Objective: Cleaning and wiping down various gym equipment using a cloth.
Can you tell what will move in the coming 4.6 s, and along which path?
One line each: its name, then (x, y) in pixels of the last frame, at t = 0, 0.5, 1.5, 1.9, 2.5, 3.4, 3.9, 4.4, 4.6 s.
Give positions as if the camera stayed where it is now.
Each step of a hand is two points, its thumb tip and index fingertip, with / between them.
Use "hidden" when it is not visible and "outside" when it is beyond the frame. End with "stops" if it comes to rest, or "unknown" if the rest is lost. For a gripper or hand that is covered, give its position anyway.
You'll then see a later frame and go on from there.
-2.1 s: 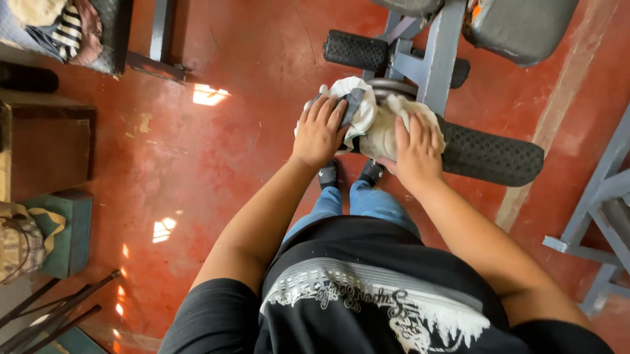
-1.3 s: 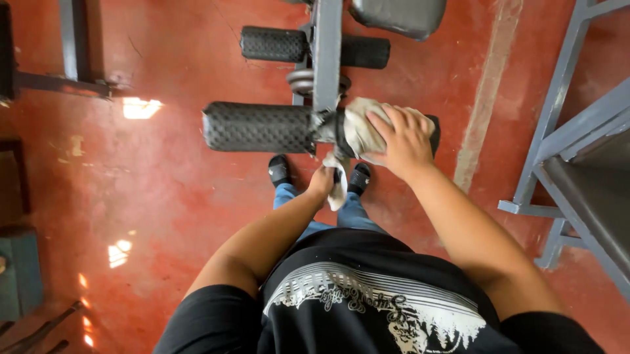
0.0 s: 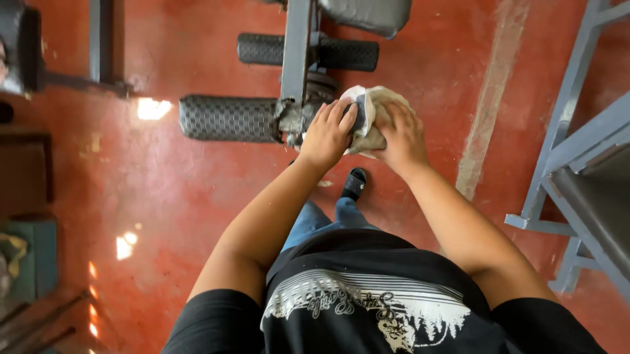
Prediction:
white rag with dark gray center: (356, 112) (380, 156) (342, 123) (429, 117) outside outside outside outside outside
dirty beige rag with dark center: (388, 118) (360, 179) (330, 164) (466, 177) outside outside outside outside outside
left hand: (352, 125)/(355, 100) (369, 153)/(390, 148) (335, 131)/(343, 110) (436, 107)/(443, 101) outside outside outside outside outside
right hand: (371, 152)/(377, 116) (367, 154)/(376, 150) (351, 147)/(329, 149) (491, 183)/(475, 167) outside outside outside outside outside

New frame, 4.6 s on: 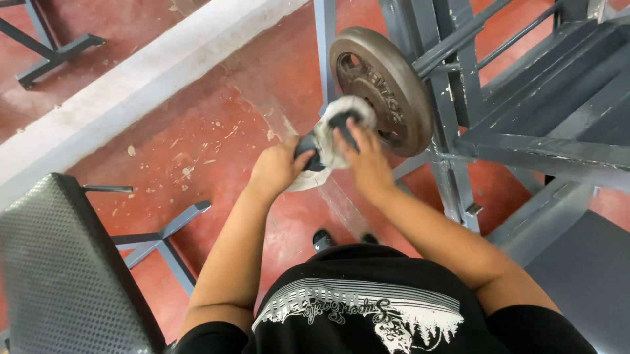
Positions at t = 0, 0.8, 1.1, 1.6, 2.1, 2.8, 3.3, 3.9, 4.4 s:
white rag with dark gray center: (308, 162) (384, 27) (320, 83) (370, 32) (379, 36) (391, 17) (392, 13) (391, 16) (384, 15)
dirty beige rag with dark center: (346, 126) (390, 97) (372, 137) (397, 57) (404, 58) (354, 68) (369, 119) (348, 131) (406, 45)
left hand: (311, 159)/(298, 147) (359, 46)/(372, 7) (317, 100)/(338, 92) (352, 33)/outside (380, 33)/(385, 27) (380, 16)/(377, 15) (382, 12)/(375, 12) (381, 15)/(376, 16) (376, 27)/(378, 6)
right hand: (359, 164)/(333, 133) (365, 115)/(365, 87) (357, 144)/(361, 123) (364, 57)/(383, 31) (371, 65)/(386, 39) (338, 79)/(347, 59) (360, 131)/(370, 107) (347, 132)/(356, 112) (377, 50)/(400, 29)

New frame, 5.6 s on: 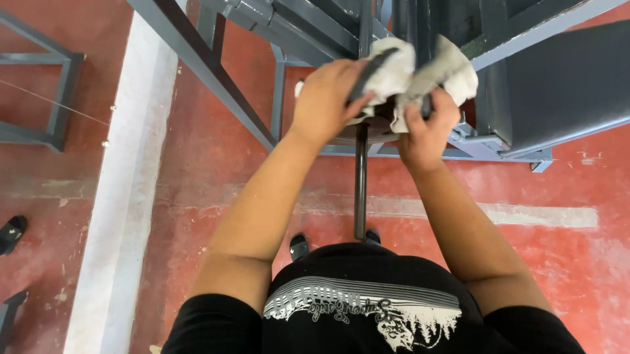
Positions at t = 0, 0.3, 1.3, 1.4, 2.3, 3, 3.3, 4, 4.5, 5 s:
white rag with dark gray center: (378, 73) (290, 87) (357, 112) (361, 116) (346, 79) (374, 81) (323, 115) (144, 53) outside outside
dirty beige rag with dark center: (437, 85) (442, 120) (419, 115) (408, 118) (413, 76) (413, 137) (379, 134) (273, 84) outside outside
left hand: (368, 93)/(362, 60) (294, 109)/(296, 105) (350, 133)/(348, 104) (351, 132)/(370, 110) (341, 111)/(330, 73) (368, 110)/(383, 82) (329, 135)/(335, 131) (133, 82)/(139, 58) outside outside
right hand: (411, 108)/(427, 95) (419, 132)/(438, 118) (388, 129)/(400, 114) (383, 122)/(393, 107) (401, 113)/(397, 84) (390, 146)/(410, 122) (365, 154)/(361, 129) (279, 101)/(272, 48) outside outside

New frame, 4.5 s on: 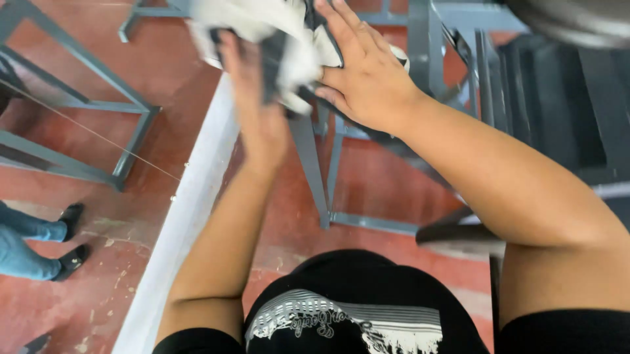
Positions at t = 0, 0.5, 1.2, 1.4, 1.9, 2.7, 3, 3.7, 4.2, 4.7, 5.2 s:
white rag with dark gray center: (258, 44) outside (370, 47) (408, 93) (421, 78) (430, 70) (424, 79) (453, 176) (498, 209) (460, 206) (473, 202)
dirty beige rag with dark center: (333, 44) outside (490, 8) (489, 85) (454, 90) (445, 39) (471, 121) (488, 142) (488, 156) outside (497, 267)
left hand: (277, 90)/(238, 43) outside (380, 73)/(387, 45) (425, 124)/(426, 83) (452, 95)/(435, 80) (443, 84)/(443, 82) (440, 106)/(437, 99) (476, 186)/(478, 181) (459, 217)/(500, 207) (456, 189)/(456, 207) (485, 192)/(472, 205)
right hand: (323, 91)/(302, 48) (308, 42)/outside (502, 33)/outside (494, 84)/(500, 56) (456, 103)/(453, 78) (446, 67)/(441, 41) (475, 143)/(467, 120) (498, 168)/(487, 152) (506, 181)/(485, 169) outside (481, 271)/(508, 266)

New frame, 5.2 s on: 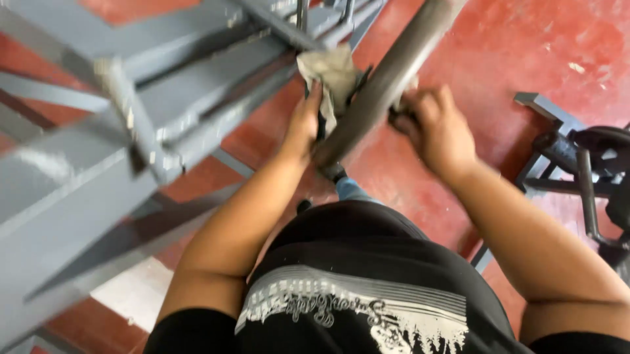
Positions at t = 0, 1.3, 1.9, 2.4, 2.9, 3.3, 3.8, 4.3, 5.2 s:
white rag with dark gray center: (328, 84) hidden (125, 283) (128, 278) (23, 150) (15, 124) (9, 99) (18, 88) (9, 81)
dirty beige rag with dark center: (404, 106) hidden (157, 225) (154, 218) (136, 236) (105, 262) (72, 178) (62, 133) (106, 170)
left hand: (326, 72)/(330, 80) (101, 293)/(54, 308) (114, 280)/(116, 261) (117, 277)/(128, 252) (23, 151)/(6, 133) (40, 139)/(31, 119) (29, 108)/(28, 93) (31, 107)/(37, 92) (17, 92)/(23, 70)

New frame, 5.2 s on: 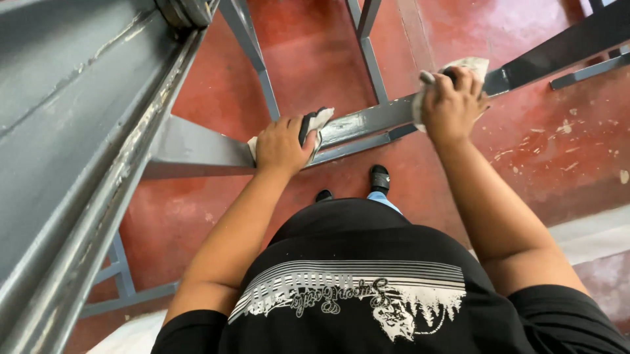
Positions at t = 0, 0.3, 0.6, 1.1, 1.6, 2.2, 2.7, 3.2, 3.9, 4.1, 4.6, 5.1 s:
white rag with dark gray center: (299, 136) (294, 139) (293, 138) (299, 136) (310, 133) (315, 128) (324, 129) (305, 134) (324, 130) (326, 126) (316, 131) (314, 131)
dirty beige rag with dark center: (451, 90) (353, 117) (445, 92) (438, 93) (417, 99) (420, 102) (387, 109) (449, 89) (387, 113) stops
left hand: (314, 134)/(299, 118) (315, 128)/(300, 123) (312, 138)/(296, 120) (320, 154)/(303, 116) (327, 153)/(311, 115) (335, 150)/(318, 116) (358, 144)/(334, 112) (330, 154)/(308, 122) (354, 146)/(332, 112) (348, 129)/(329, 115) (334, 131)/(320, 122) (334, 132)/(323, 116)
right hand: (422, 90)/(426, 80) (334, 131)/(331, 116) (417, 93)/(420, 78) (417, 99)/(415, 82) (401, 112)/(392, 92) (400, 116)/(393, 91) (363, 125)/(358, 105) (424, 97)/(424, 77) (363, 129)/(355, 105) (359, 117)/(354, 98) (364, 118)/(364, 101) (363, 116)/(361, 97)

